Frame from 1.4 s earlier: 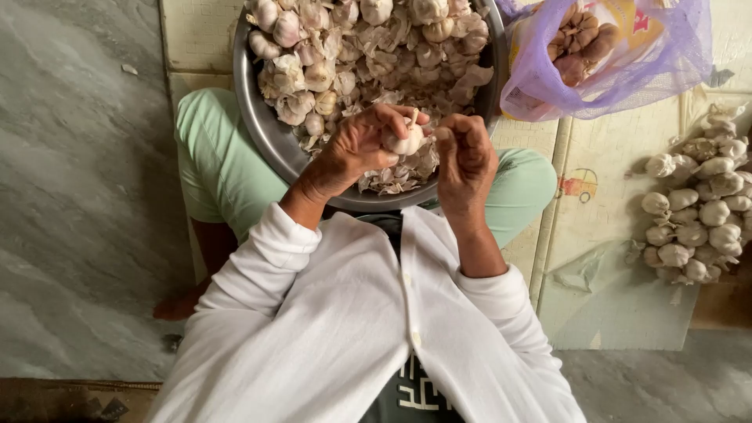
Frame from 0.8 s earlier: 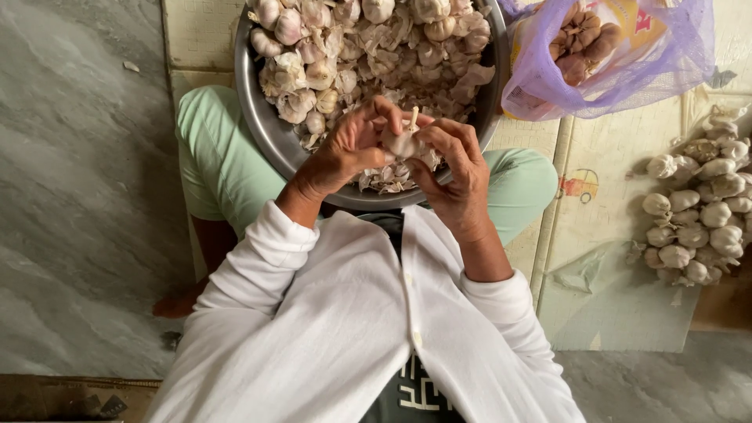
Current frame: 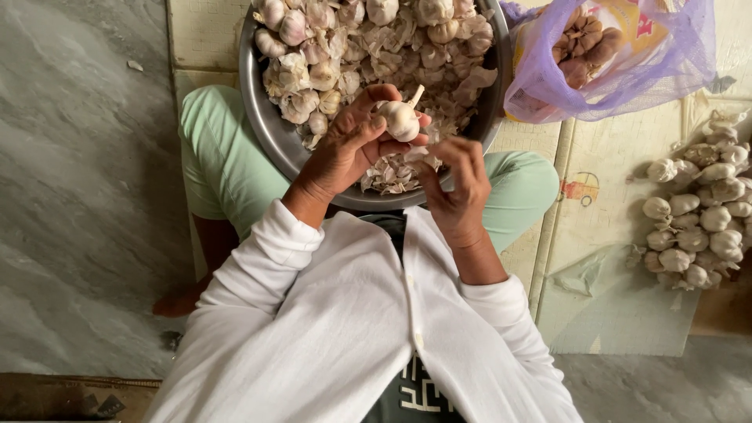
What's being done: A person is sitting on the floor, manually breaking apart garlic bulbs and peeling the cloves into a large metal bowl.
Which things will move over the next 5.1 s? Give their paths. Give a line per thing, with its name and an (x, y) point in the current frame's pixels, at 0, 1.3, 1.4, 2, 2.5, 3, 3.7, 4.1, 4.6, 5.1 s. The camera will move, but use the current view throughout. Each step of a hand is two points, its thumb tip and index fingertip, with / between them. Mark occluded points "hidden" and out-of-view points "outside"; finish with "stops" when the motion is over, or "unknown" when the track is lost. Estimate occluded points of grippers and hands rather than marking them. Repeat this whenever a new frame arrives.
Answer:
white garlic bulb with stem: (399, 121) (420, 131) (420, 131) (415, 141) (416, 141) (425, 118) (429, 124) (430, 123) (421, 126) (418, 119)
left hand: (381, 118)/(397, 95) (406, 143)/(416, 122) (412, 147)/(420, 134) (399, 138)/(399, 131) (406, 129)/(423, 112) (421, 134)/(423, 94) (430, 144)/(429, 100) (424, 136)/(420, 102) (418, 125)/(399, 123) (400, 115)/(403, 97)
right hand: (415, 161)/(431, 151) (414, 148)/(431, 111) (417, 149)/(437, 109) (406, 153)/(429, 123) (413, 158)/(422, 119) (429, 142)/(451, 125) (446, 136)/(447, 136) (431, 147)/(435, 149) (436, 142)/(434, 151) (426, 143)/(447, 131)

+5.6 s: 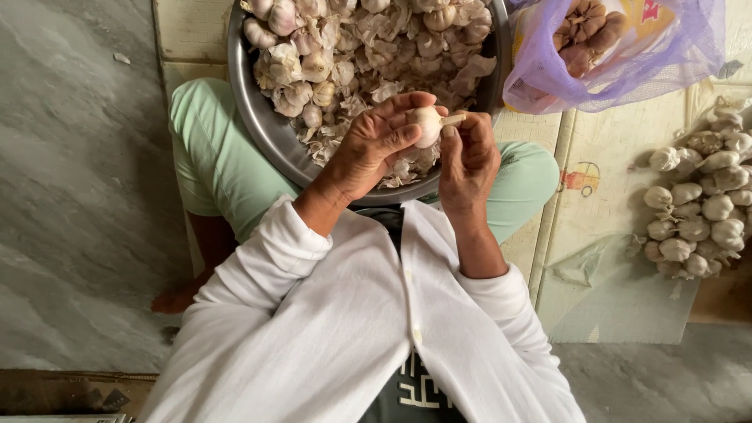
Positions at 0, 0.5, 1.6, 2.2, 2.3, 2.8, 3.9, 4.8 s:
white garlic bulb with stem: (424, 126) (412, 112) (423, 117) (418, 109) (423, 114) (430, 119) (430, 118) (425, 123)
left hand: (421, 128)/(429, 94) (397, 100)/(418, 82) (424, 132)/(424, 89) (405, 118)/(417, 77) (408, 121)/(423, 85) (430, 141)/(427, 98) (427, 136)/(427, 93) (414, 133)/(436, 88)
right hand: (447, 125)/(442, 125) (473, 127)/(473, 128) (453, 128)/(451, 132) (417, 133)/(455, 103) (418, 132)/(449, 108) (434, 128)/(448, 131) (440, 145)/(433, 139) (421, 139)/(444, 127)

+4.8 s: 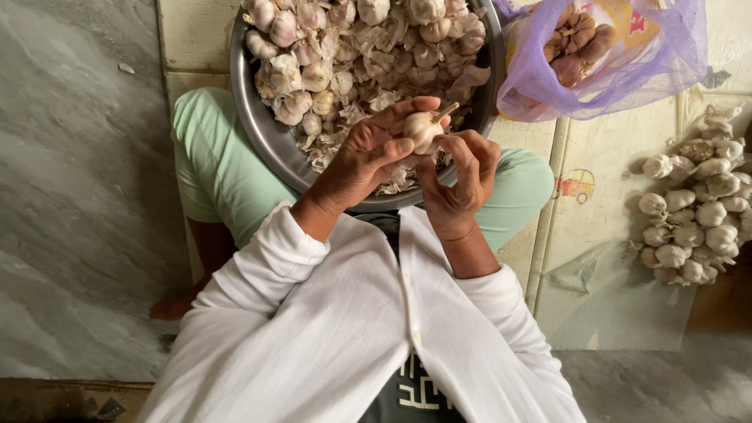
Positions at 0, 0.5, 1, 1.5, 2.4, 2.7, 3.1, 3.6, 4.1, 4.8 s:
white garlic bulb with stem: (423, 132) (422, 129) (412, 120) (411, 123) (402, 130) (401, 139) (394, 137) (390, 138) (386, 132) (395, 131)
left hand: (413, 141)/(433, 98) (411, 135)/(428, 96) (391, 117)/(419, 91) (395, 121)/(420, 88) (401, 116)/(410, 110) (407, 115)/(408, 125) (378, 97)/(407, 126) (366, 94)/(403, 128) (367, 97)/(402, 122) (378, 103)/(415, 116)
right hand: (419, 147)/(442, 135) (421, 152)/(447, 140) (417, 163)/(412, 155) (412, 140)/(432, 125) (394, 145)/(407, 132) (393, 150)/(409, 137) (413, 147)/(412, 145) (382, 159)/(409, 130) (390, 161)/(387, 159) (394, 144)/(403, 135)

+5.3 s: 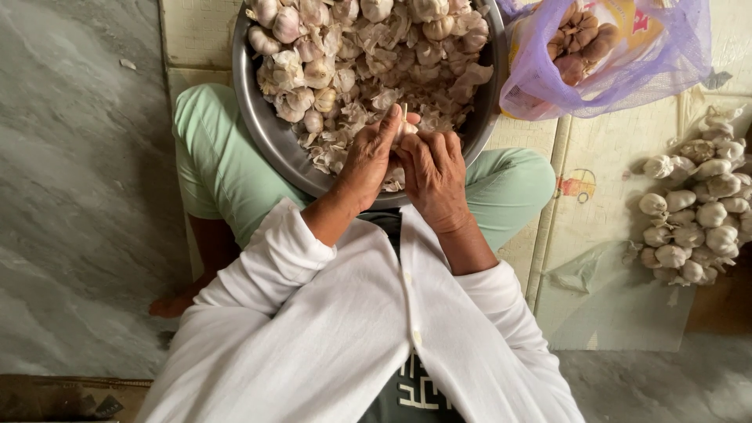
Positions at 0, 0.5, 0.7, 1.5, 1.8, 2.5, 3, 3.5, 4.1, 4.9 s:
white garlic bulb with stem: (404, 133) (380, 127) (387, 131) (390, 130) (398, 129) (391, 132) (391, 135) (389, 134) (378, 129) (385, 128)
left hand: (394, 111)/(419, 121) (365, 89)/(395, 115) (370, 92)/(402, 121) (370, 91)/(403, 116) (381, 95)/(407, 113) (367, 94)/(405, 122) (359, 98)/(410, 127) (357, 91)/(408, 125) (336, 83)/(390, 116) (357, 82)/(394, 111)
right hand: (396, 146)/(400, 141) (399, 152)/(424, 126) (386, 149)/(406, 128) (386, 149)/(409, 133) (392, 142)/(403, 132) (387, 147)/(402, 130) (391, 149)/(402, 144) (394, 150)/(396, 139) (428, 137)/(428, 128) (383, 151)/(387, 150)

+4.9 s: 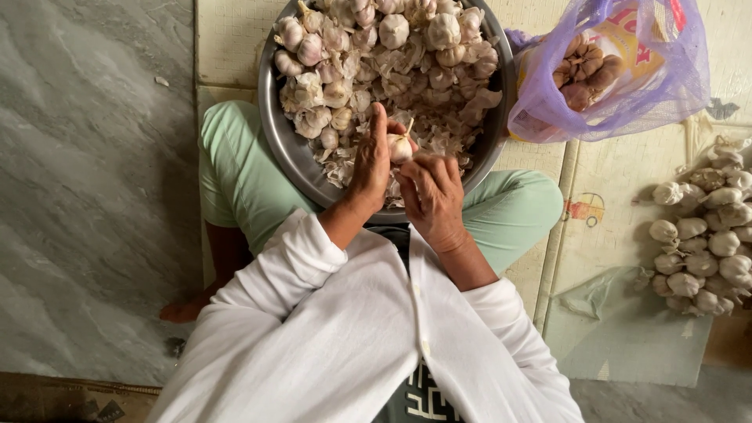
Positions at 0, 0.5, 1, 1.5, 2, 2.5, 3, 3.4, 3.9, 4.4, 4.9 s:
white garlic bulb with stem: (398, 149) (395, 155) (399, 151) (383, 145) (406, 156) (425, 153) (431, 161) (432, 158) (427, 152) (427, 143) (429, 143)
left hand: (374, 106)/(407, 133) (377, 111)/(403, 130) (397, 110)/(408, 133) (379, 110)/(396, 136) (398, 120)/(418, 146) (433, 154)/(444, 131) (430, 150)/(444, 123) (429, 154)/(446, 136) (428, 157)/(441, 128) (435, 159)/(440, 117) (428, 161)/(444, 120)
right hand: (396, 170)/(400, 169) (417, 165)/(423, 148) (424, 164)/(435, 145) (450, 155)/(444, 150) (419, 158)/(423, 149) (453, 155)/(449, 155) (458, 157)/(457, 152) (464, 155)/(462, 150) (432, 164)/(443, 153) (435, 158)/(438, 161) (449, 163)/(442, 160)

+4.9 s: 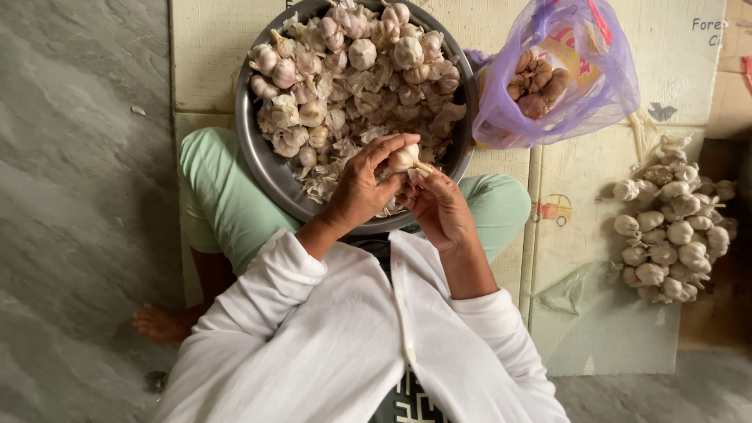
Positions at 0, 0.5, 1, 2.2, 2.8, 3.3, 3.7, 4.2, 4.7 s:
white garlic bulb with stem: (403, 157) (392, 160) (376, 172) (402, 173) (401, 165) (508, 111) hidden hidden hidden
left hand: (404, 173)/(415, 135) (390, 165)/(401, 140) (375, 139)/(383, 158) (379, 140)/(388, 139) (395, 155)/(403, 145) (379, 154)/(393, 142) (355, 152)/(364, 147) (386, 157)/(385, 132) (383, 153)/(379, 151)
right hand: (423, 175)/(417, 172) (431, 170)/(440, 175) (410, 176)/(403, 174) (385, 183)/(407, 158) (404, 178)/(415, 153) (489, 122)/(524, 90) (519, 169)/(503, 146) (465, 201)/(435, 184) (458, 201)/(430, 183)

